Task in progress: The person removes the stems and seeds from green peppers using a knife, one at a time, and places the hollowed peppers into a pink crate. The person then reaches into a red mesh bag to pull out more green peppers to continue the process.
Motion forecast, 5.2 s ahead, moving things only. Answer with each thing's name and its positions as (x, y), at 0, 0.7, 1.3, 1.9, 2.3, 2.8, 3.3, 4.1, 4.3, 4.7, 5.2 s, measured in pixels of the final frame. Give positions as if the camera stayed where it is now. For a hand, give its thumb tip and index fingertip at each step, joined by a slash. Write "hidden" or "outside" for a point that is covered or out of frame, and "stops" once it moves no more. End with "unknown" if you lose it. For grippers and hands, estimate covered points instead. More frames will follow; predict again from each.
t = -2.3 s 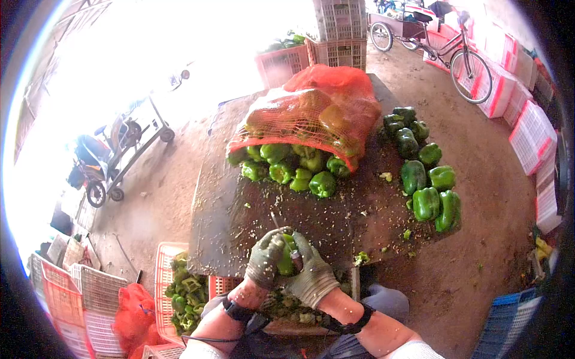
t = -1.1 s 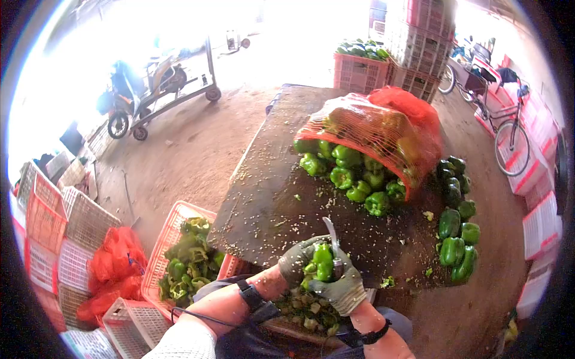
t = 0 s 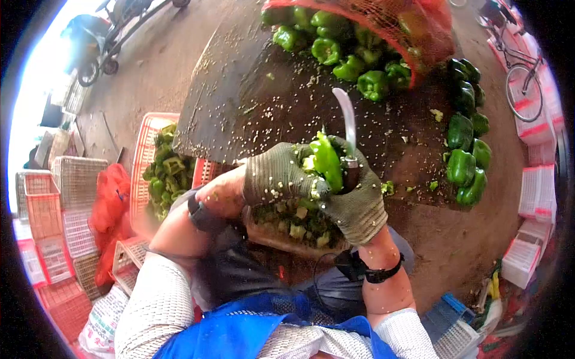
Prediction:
curved knife: (349, 130) (349, 117) (338, 114) (340, 141) (364, 135) (370, 113) (364, 115) (356, 126) (366, 127) (361, 122) (338, 126)
green pepper: (325, 162) (320, 157) (313, 147) hidden hidden hidden hidden hidden hidden hidden hidden
green pepper: (277, 15) (277, 15) (277, 15) (277, 15) (277, 15) hidden hidden (288, 101) (278, 109) (291, 106) (286, 127)
left hand: (329, 192)/(339, 167) (271, 172)/(288, 165) (293, 178)/(304, 166) (142, 197)/(138, 190) (183, 150)/(189, 135) (291, 23)/(297, 3) (287, 42)/(290, 40) (296, 101)/(297, 91) (292, 125)/(274, 87) (304, 123)/(298, 84) (290, 150)/(297, 102)
right hand: (308, 188)/(330, 140) (324, 168)/(326, 152) (320, 158)/(318, 139) (341, 191)/(329, 171) (337, 167)/(332, 147) (350, 140)/(349, 129) (345, 147)/(345, 134) (333, 162)/(336, 147) (340, 163)/(343, 146) (334, 156)/(341, 146) (317, 161)/(324, 143)

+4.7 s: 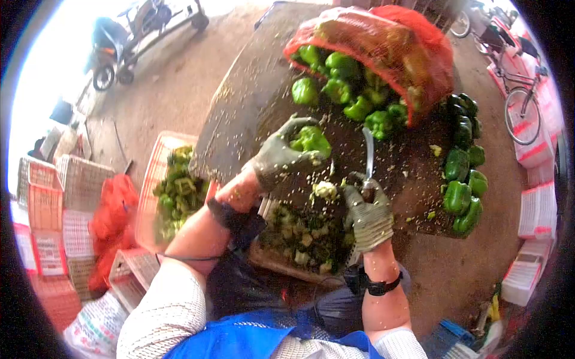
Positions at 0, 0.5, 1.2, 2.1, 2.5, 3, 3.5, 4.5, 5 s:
curved knife: (369, 160) (350, 163) (357, 155) (353, 163) (322, 166) (300, 181) (308, 174) (324, 160) (312, 184)
green pepper: (311, 144) (307, 161) (324, 186) (322, 201) (299, 172) (302, 177) (289, 201) (317, 182) (315, 183)
left hand: (321, 159)/(317, 124) (311, 182)/(316, 141) (315, 212)/(335, 155) (325, 226)/(335, 175) (282, 149)/(306, 159) (286, 153)/(309, 162) (287, 176)/(299, 184) (325, 202)/(321, 171) (312, 193)/(323, 172)
right hand: (345, 189)/(351, 181) (330, 193)/(336, 177) (351, 180)/(333, 173) (339, 183)/(329, 182) (319, 198)/(328, 188) (304, 209)/(316, 205) (314, 216)/(326, 205) (328, 211)/(339, 182) (324, 211)/(330, 192)

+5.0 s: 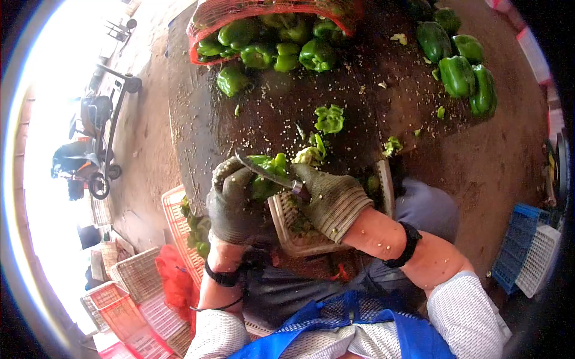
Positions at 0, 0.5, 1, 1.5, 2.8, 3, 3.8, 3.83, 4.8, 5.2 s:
curved knife: (270, 174) (280, 152) (278, 165) (298, 134) (322, 107) (324, 110) (311, 110) (310, 110) (313, 124) (314, 123)
green pepper: (266, 175) (249, 175) (258, 161) (267, 167) (287, 171) (298, 176) (306, 172) (305, 172) (303, 183) (304, 168)
left hand: (271, 186)/(258, 164) (238, 178)/(243, 161) (252, 164)/(249, 148) (245, 156)/(276, 148) (239, 150)/(268, 143) (246, 156)/(265, 148) (227, 171)/(215, 147) (224, 172)/(213, 149) (230, 247)/(221, 226) (300, 202)/(299, 191)
right hand: (298, 193)/(294, 168) (301, 182)/(296, 170) (292, 200)/(286, 196) (293, 190)/(295, 165) (309, 175)/(310, 158) (320, 177)/(310, 157) (307, 164)/(307, 155) (307, 165)/(306, 154) (302, 177)/(298, 162) (311, 173)/(312, 164)

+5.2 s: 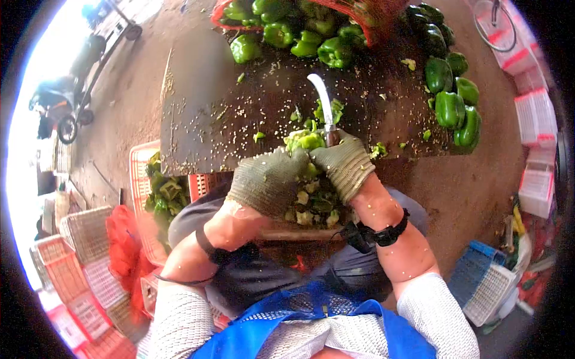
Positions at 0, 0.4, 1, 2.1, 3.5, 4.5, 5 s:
curved knife: (324, 106) (304, 115) (332, 100) (336, 103) (408, 81) (364, 91) (341, 97)
green pepper: (305, 144) (291, 166) (303, 144) hidden hidden hidden hidden
green pepper: (246, 48) (246, 48) (246, 48) (246, 48) (246, 48) (256, 65) (270, 117)
left hand: (294, 174)/(295, 164) (278, 170)/(283, 160) (281, 157)/(291, 133) (137, 242)/(139, 234) (317, 192)/(331, 181) (264, 69)/(263, 58) (287, 131)/(254, 76)
right hand: (309, 150)/(310, 143) (295, 160)/(291, 147) (309, 139)/(307, 132) (313, 151)/(312, 138) (374, 121)/(374, 106) (347, 134)/(346, 124) (319, 142)/(316, 129)

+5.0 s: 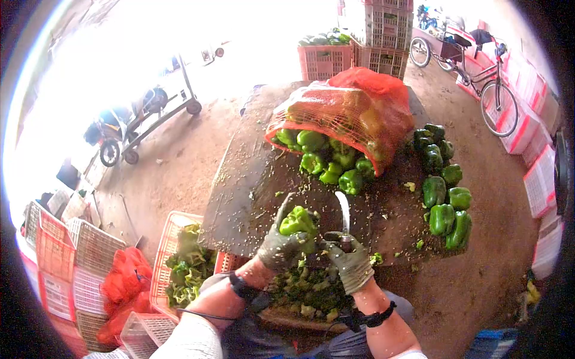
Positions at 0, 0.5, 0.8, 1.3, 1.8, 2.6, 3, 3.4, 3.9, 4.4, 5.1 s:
curved knife: (345, 218) (335, 214) (335, 214) (319, 223) (312, 229) (300, 239) (320, 224) (322, 217) (321, 220) (306, 239) (296, 239)
green pepper: (298, 225) (304, 222) (309, 233) (304, 252) (295, 232) (271, 218) (281, 235) (300, 242) (299, 233) (290, 220) (272, 208)
left hand: (307, 235)/(293, 197) (306, 233)/(309, 213) (311, 254)/(311, 213) (306, 246)/(310, 243) (299, 238)/(291, 225) (266, 221)/(275, 213) (280, 238)/(279, 223) (300, 249)/(301, 220) (307, 235)/(302, 223) (282, 215)/(280, 202) (255, 193)/(261, 188)
right hand: (326, 245)/(327, 237) (311, 247)/(318, 228) (311, 251)/(319, 225) (312, 252)/(321, 229) (317, 251)/(322, 237) (305, 257)/(308, 251) (307, 249)/(309, 245) (308, 244)/(309, 234) (309, 245)/(312, 233) (301, 259)/(305, 241) (296, 263)/(300, 250)

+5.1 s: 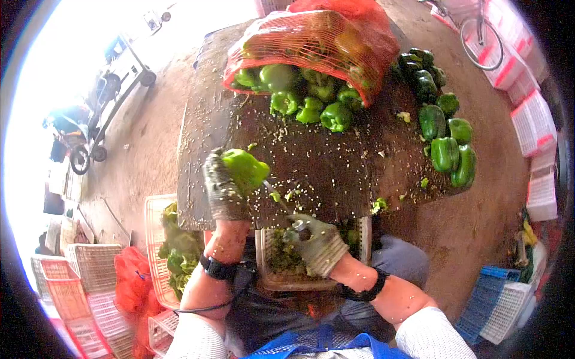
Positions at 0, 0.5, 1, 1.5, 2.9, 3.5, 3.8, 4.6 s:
curved knife: (283, 203) (317, 175) (332, 169) (303, 188) (349, 158) (347, 164) (331, 170) (160, 240)
green pepper: (243, 171) (302, 193) (302, 202) (302, 206) (326, 188) (323, 193) (311, 200) (155, 246)
left hand: (218, 159)/(225, 149) (305, 203)/(289, 169) (283, 197)/(290, 194) (307, 206)/(315, 202) (224, 172)/(268, 165) (197, 187)/(199, 180) (150, 236)/(157, 232) (157, 306)/(161, 299)
right hand: (290, 233)/(290, 215) (306, 213)/(310, 189) (313, 218)/(316, 199) (321, 205)/(318, 186) (325, 204)/(330, 191) (323, 212)/(334, 193) (316, 214)/(318, 205) (164, 264)/(161, 252)

